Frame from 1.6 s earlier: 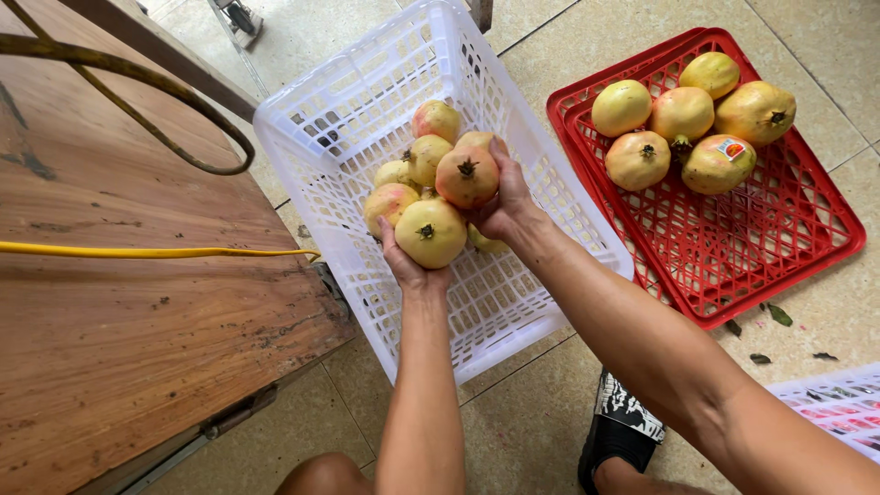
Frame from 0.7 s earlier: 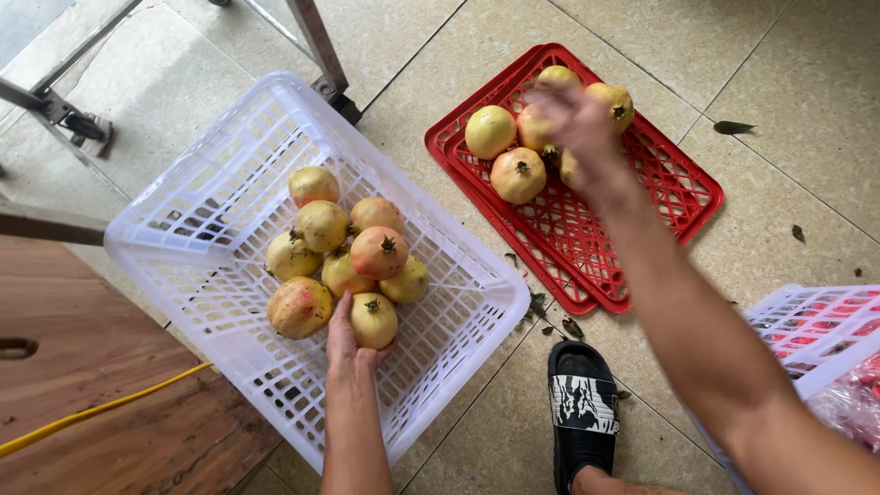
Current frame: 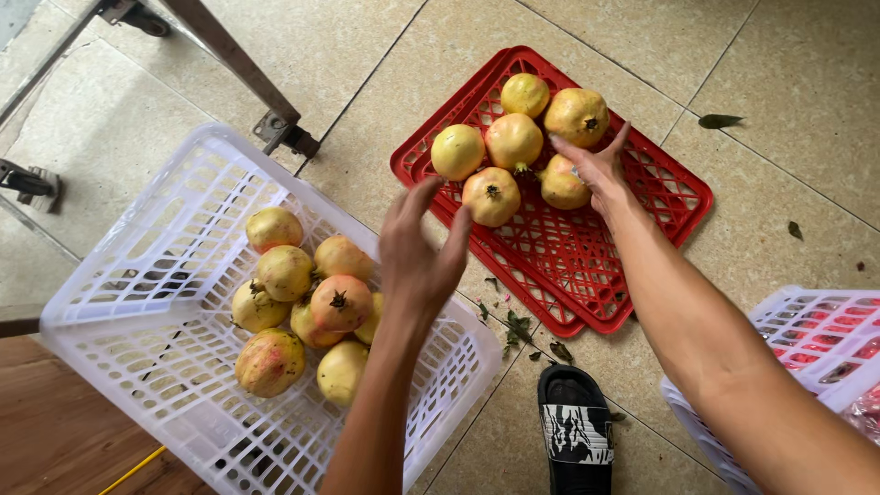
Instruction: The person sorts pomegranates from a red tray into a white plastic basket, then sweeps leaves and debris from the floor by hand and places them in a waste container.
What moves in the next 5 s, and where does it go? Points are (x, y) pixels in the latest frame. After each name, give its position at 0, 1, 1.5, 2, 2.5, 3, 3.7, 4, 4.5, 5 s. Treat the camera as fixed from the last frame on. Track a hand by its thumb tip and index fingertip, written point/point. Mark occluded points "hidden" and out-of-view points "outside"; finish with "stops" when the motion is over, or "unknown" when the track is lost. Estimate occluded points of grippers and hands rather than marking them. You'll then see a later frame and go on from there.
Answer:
round yellow pomegranate: (457, 151) (321, 160) (245, 300) (199, 308) stops
blemished pomegranate with sticker: (564, 182) (491, 195) (265, 267) (305, 246) stops
orange-pink pomegranate: (491, 197) (491, 197) (491, 197) (496, 196) (514, 218) (413, 231) (257, 399) (304, 347) (302, 354) (292, 373)
large golden pomegranate with sticker: (576, 117) (576, 117) (576, 117) (567, 111) (598, 133) (492, 157) (217, 264) stops
pair of small pomegranates: (518, 121) (518, 121) (518, 121) (518, 121) (518, 121) (518, 121) (518, 121) (514, 138) (526, 117) (445, 150)
left hand: (464, 223)/(432, 187) (319, 184)/(268, 144) (250, 329)/(193, 299) (486, 170)/(461, 177) (528, 235)/(495, 181) (428, 301)/(373, 217) (180, 408)/(215, 376) (232, 335)/(267, 317) (237, 331)/(274, 316) (224, 361)/(259, 342)
right hand: (551, 148)/(632, 124) (533, 176)/(464, 146) (256, 305)/(237, 238) (552, 140)/(573, 59) (572, 157)/(625, 104) (492, 191)/(491, 122) (233, 290)/(181, 255) (452, 129)/(498, 55) (503, 136)/(513, 63) (457, 170)/(429, 71)

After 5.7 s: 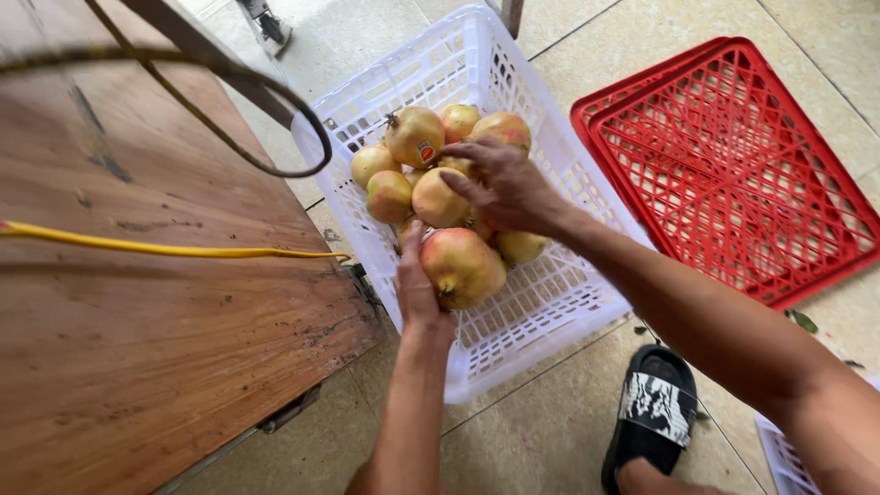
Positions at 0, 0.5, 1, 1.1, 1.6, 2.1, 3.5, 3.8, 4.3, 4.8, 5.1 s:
pair of small pomegranates: (443, 193) (516, 95) hidden hidden hidden hidden hidden hidden hidden hidden hidden
left hand: (417, 226)/(441, 223) (842, 423)/(821, 426) unknown
right hand: (445, 192)/(442, 160) outside/(872, 456) unknown

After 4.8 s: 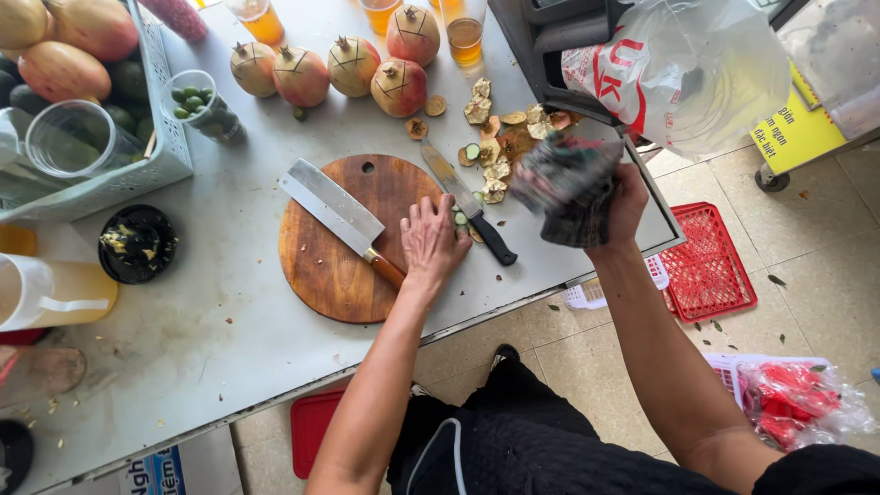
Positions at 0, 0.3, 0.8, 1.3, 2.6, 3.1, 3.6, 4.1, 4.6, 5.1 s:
round wooden cutting board: (366, 238) (368, 238) (344, 229) (303, 244) (313, 227) stops
black-handled knife: (467, 201) (467, 201) (484, 172) (368, 197) (319, 208) stops
dark patterned cloth: (568, 186) (527, 254) (518, 280) (423, 292) (302, 239) stops
pile of fruit peels: (506, 144) (506, 144) (506, 144) (506, 144) (508, 151) (478, 175) (487, 191) (487, 199) (460, 164) (675, 252)
left hand: (464, 237)/(451, 200) (466, 253)/(446, 201) (414, 278)/(407, 218) (336, 298)/(323, 252) (464, 126)/(446, 111) (456, 174)/(418, 160) (515, 211)/(440, 158) (476, 168)/(459, 148) (448, 133)/(458, 116) (707, 235)/(733, 216)
right hand: (613, 163)/(583, 155) (522, 205)/(525, 210) (500, 237)/(515, 221) (385, 258)/(403, 246) (534, 125)/(553, 104) (460, 90)/(467, 59) (474, 162)/(463, 141) (485, 179)/(511, 142) (477, 141)/(481, 121) (734, 253)/(736, 221)

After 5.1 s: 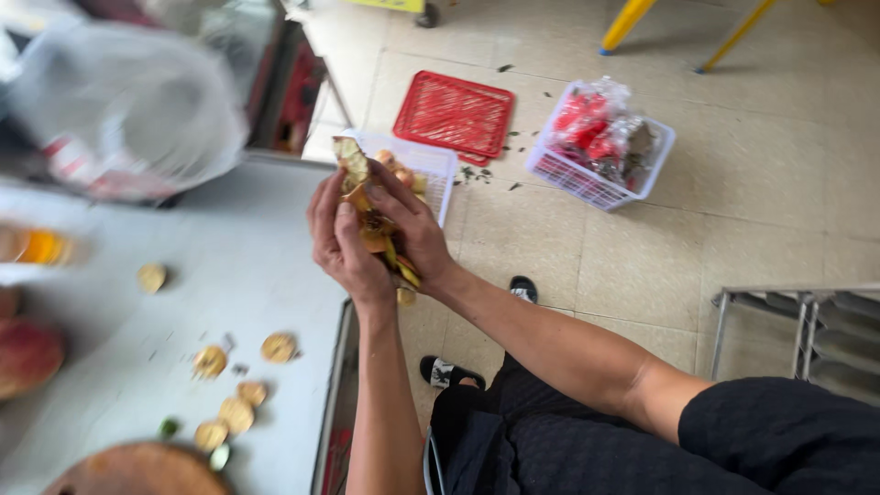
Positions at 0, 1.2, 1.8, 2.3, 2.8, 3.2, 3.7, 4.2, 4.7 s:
pile of fruit peels: (371, 213) (602, 136) stops
handful of round fruit slices: (234, 392) (234, 392) (234, 392) (234, 392) (239, 376) (243, 369) (257, 418) (313, 405) (357, 474)
left hand: (345, 207)/(343, 173) (587, 113)/(588, 116) (532, 98)/(524, 92) (267, 350)/(228, 360) (247, 386)/(201, 408) (208, 388)/(173, 395) (306, 471)/(303, 449) (346, 385)/(340, 356) (324, 445)/(324, 421)
right hand: (380, 190)/(362, 159) (628, 118)/(626, 117) (569, 95)/(564, 85) (291, 298)/(263, 280) (212, 362)/(182, 354) (256, 374)/(224, 328) (268, 454)/(239, 435) (310, 427)/(300, 415) (337, 493)/(326, 486)

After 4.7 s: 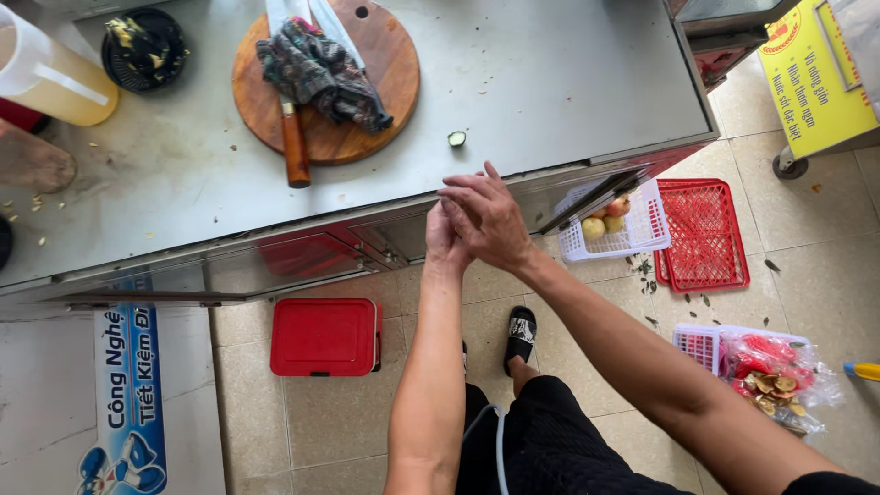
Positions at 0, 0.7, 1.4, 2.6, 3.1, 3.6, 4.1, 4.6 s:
handful of round fruit slices: (454, 220) (612, 238) outside (868, 417) hidden hidden hidden hidden
white waste basket with wrappers: (749, 374) (749, 374) (749, 374) (749, 374) (741, 390) (701, 380) (641, 384) (578, 387)
left hand: (453, 188)/(477, 179) (595, 213)/(623, 213) (879, 483)/(873, 465) (862, 413)/(861, 398) (812, 386)/(812, 363) (781, 397)/(788, 386) (708, 399)/(713, 390) (671, 388)/(660, 380)
right hand: (453, 201)/(451, 192) (619, 241)/(625, 222) (857, 483)/(857, 461) (843, 433)/(835, 427) (845, 453)/(836, 447) (842, 434)/(831, 424) (750, 431)/(737, 413) (782, 388)/(773, 379)

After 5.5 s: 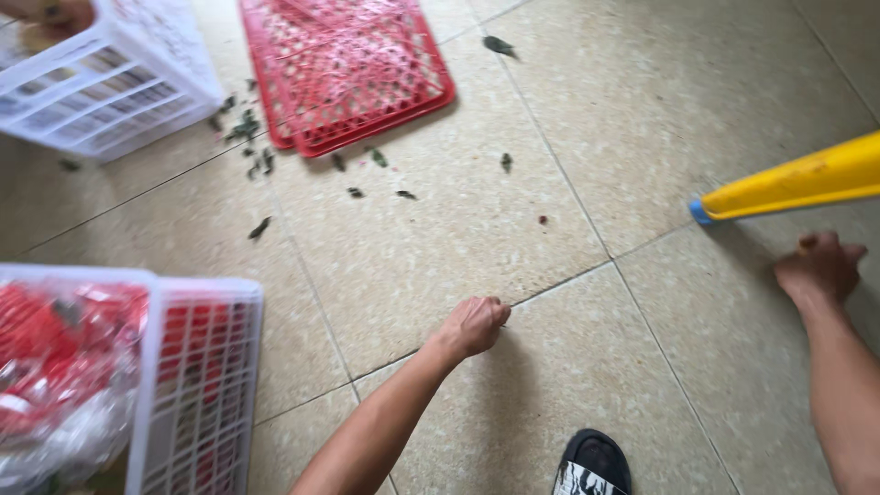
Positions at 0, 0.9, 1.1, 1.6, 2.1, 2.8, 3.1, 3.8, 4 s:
stacked red plastic trays: (348, 69) (348, 69) (348, 69) (348, 69) (321, 29) outside outside (11, 11) (11, 11)
small orange fruit scrap: (811, 247) outside (7, 400) (32, 376) (32, 376) (32, 376) (32, 376) hidden hidden
small dark leaf: (503, 319) outside hidden hidden hidden hidden hidden hidden hidden
scattered green leaves: (369, 176) (369, 176) (369, 176) (369, 176) (369, 176) (369, 176) (369, 176) (369, 176) (350, 151)
left hand: (493, 317)/(497, 320) outside outside outside (290, 139)/(282, 142) (189, 33)/(195, 50) outside (328, 172)/(297, 161) (313, 154)/(288, 143)
right hand: (792, 257)/(807, 241) (9, 406)/(7, 402) (91, 361)/(94, 358) (123, 228)/(128, 215) (442, 76)/(473, 51) (388, 32)/(383, 28) outside (504, 151)/(546, 132) (394, 136)/(426, 111)

